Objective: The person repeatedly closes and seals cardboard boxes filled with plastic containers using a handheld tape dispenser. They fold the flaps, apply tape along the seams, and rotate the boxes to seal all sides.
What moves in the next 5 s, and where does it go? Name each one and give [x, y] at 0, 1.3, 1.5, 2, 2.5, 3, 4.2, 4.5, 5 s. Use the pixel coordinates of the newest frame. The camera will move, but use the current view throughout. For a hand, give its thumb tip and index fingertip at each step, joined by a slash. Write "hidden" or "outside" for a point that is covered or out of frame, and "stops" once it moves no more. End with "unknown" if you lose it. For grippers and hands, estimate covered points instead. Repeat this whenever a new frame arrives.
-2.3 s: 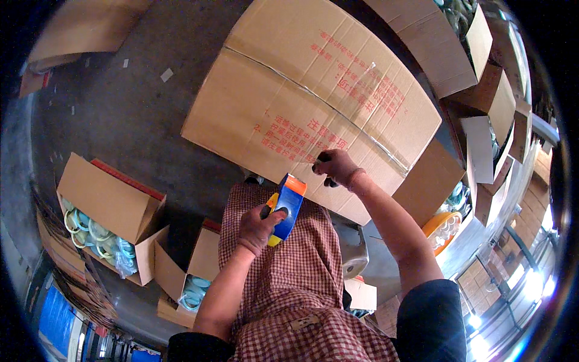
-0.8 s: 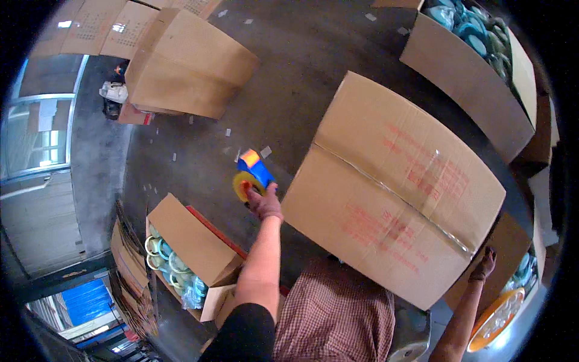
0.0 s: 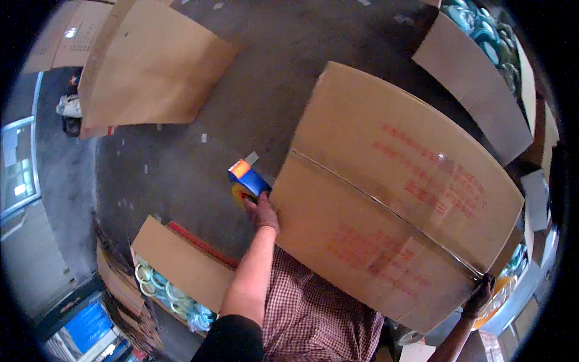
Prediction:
blue and orange tape dispenser: [247, 184] [212, 311] [252, 344] [322, 346] [373, 308] [369, 220] [328, 213] [320, 224] [314, 219]
taped cardboard box with printed labels: [394, 199] [252, 132] [278, 158] stops
small silver cutter: hidden [214, 119] [213, 172] [350, 283] hidden hidden hidden hidden hidden
left hand: [263, 192]/[248, 194] [229, 346]/[210, 326] outside/[248, 347] outside/[311, 353] [388, 338]/[359, 314] [383, 242]/[360, 227] [347, 225]/[324, 218] [343, 233]/[317, 234] [336, 226]/[312, 228]
right hand: [488, 280]/[487, 275] [186, 100]/[187, 100] [174, 155]/[180, 156] [343, 290]/[327, 291] [398, 236]/[385, 223] [399, 147]/[389, 146] [365, 126]/[357, 118] [363, 129]/[351, 122] [342, 121]/[344, 112]

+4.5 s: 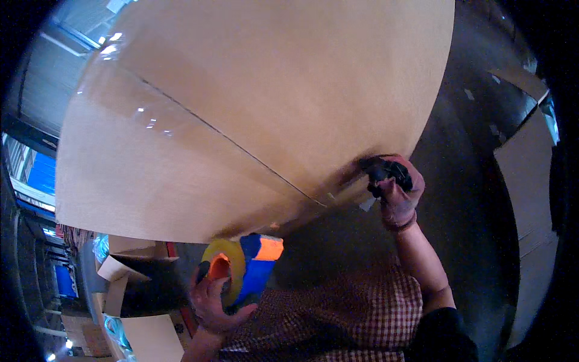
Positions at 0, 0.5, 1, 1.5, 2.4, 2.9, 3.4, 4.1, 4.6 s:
blue and orange tape dispenser: [241, 268] [237, 254] [237, 253] [238, 253] [216, 272] [205, 283] [226, 312] [244, 298] outside
left hand: [257, 304]/[226, 274] [256, 288]/[224, 259] [258, 287]/[223, 260] [259, 285]/[224, 256] [237, 302]/[207, 279] [240, 317]/[203, 281] [224, 338]/[203, 316] [248, 313]/[233, 296] outside
right hand: [388, 175]/[378, 164] [368, 165]/[377, 149] [406, 147]/[421, 129] [369, 182]/[355, 170] [276, 234]/[283, 228] [253, 225]/[243, 211] [270, 267]/[265, 255] [248, 203]/[254, 206] outside

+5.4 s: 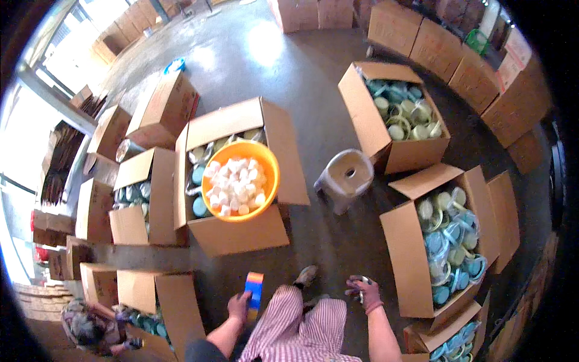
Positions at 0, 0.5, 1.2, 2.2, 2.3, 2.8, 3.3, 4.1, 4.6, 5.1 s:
blue and orange tape dispenser: [253, 294] [228, 314] [225, 303] [398, 297] [419, 291] [450, 322] outside outside outside outside
orange basin of white caps: [240, 181] [240, 181] [243, 185] [419, 354] outside outside outside hidden outside hidden
left hand: [250, 292]/[246, 295] [223, 316]/[230, 322] [219, 302]/[220, 308] [439, 267]/[431, 265] [457, 281]/[450, 278] [453, 343]/[449, 339] outside outside outside outside
right hand: [358, 280]/[355, 278] [275, 208]/[282, 207] [268, 212]/[270, 213] outside outside outside outside outside outside outside

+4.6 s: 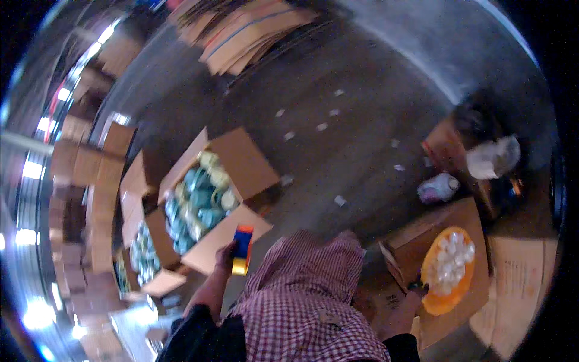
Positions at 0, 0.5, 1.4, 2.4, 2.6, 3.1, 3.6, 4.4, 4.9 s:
blue and orange tape dispenser: [242, 250] [260, 277] [255, 290] [223, 303] [220, 309] [213, 307] [217, 309] [209, 282] [196, 267]
open cardboard box of bagged containers: [149, 252] [149, 252] [149, 252] [149, 252] [149, 252] [149, 252] [154, 261] [170, 251] [170, 251]
small silver cutter: hidden hidden hidden [195, 251] [189, 258] [214, 245] [209, 243] [199, 239] [197, 237]
left hand: [233, 242]/[237, 243] [252, 273]/[255, 274] [243, 289]/[253, 291] [220, 307]/[226, 306] [216, 314]/[222, 312] [210, 311]/[213, 308] [212, 315]/[218, 313] [206, 285]/[209, 284] [206, 262]/[210, 256]
right hand: [424, 280]/[424, 277] [399, 255]/[398, 252] [394, 215]/[394, 212] [191, 252]/[193, 251] [183, 257]/[186, 258] [209, 237]/[210, 238] [168, 250]/[171, 251] [193, 232]/[198, 232] [194, 235]/[196, 234]

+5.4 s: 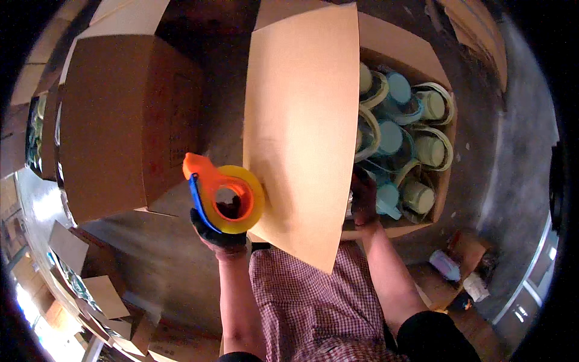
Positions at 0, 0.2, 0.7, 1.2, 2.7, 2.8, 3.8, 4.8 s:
blue and orange tape dispenser: [223, 195] [285, 170] [289, 159] [271, 160] [286, 160] [280, 160] [280, 130] [307, 188]
cardboard box of blue and green containers: [348, 136] [350, 135] [358, 135] [364, 130] [358, 144] [357, 148] [339, 128] [347, 122]
small silver cutter: [370, 191] [391, 188] [431, 177] [458, 170] hidden [429, 232] [414, 216] hidden
left hand: [193, 213]/[213, 201] [260, 182]/[269, 184] [272, 176]/[266, 166] [254, 181]/[248, 165] [270, 175]/[266, 159] [265, 175]/[261, 159] [232, 142]/[250, 124] [300, 216]/[295, 204]
right hand: [353, 172]/[346, 163] [398, 171]/[390, 160] [394, 207]/[387, 205] [457, 160]/[459, 155] [445, 229]/[444, 220] [443, 230]/[441, 221] [422, 196]/[415, 196] [368, 127]/[367, 121]

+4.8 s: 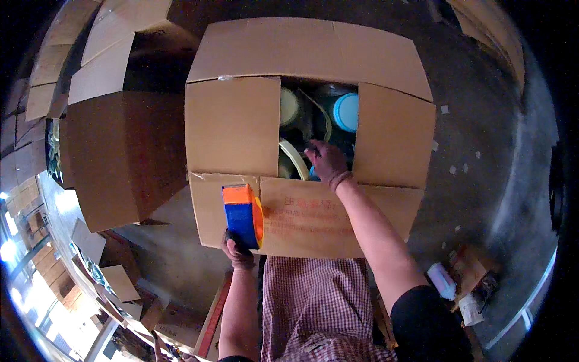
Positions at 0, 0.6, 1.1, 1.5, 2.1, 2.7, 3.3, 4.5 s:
blue and orange tape dispenser: [242, 217] [242, 216] [235, 221] [228, 226] [330, 178] [330, 191] [390, 190] [140, 183]
cardboard box of blue and green containers: [308, 140] [314, 135] [311, 140] [317, 162] [330, 153] [352, 161] [337, 163] [319, 169]
left hand: [226, 243]/[235, 228] [224, 239]/[232, 230] [219, 241]/[225, 224] [219, 239]/[214, 225] [307, 191]/[301, 178] [317, 200]/[305, 187] [392, 190]/[376, 178] [144, 196]/[139, 183]
right hand: [310, 155]/[312, 147] [302, 144]/[300, 134] [437, 83]/[431, 81] [417, 153]/[419, 137] [403, 173]/[410, 160] [360, 167]/[350, 168] [405, 176]/[400, 175] [389, 220]/[395, 207]

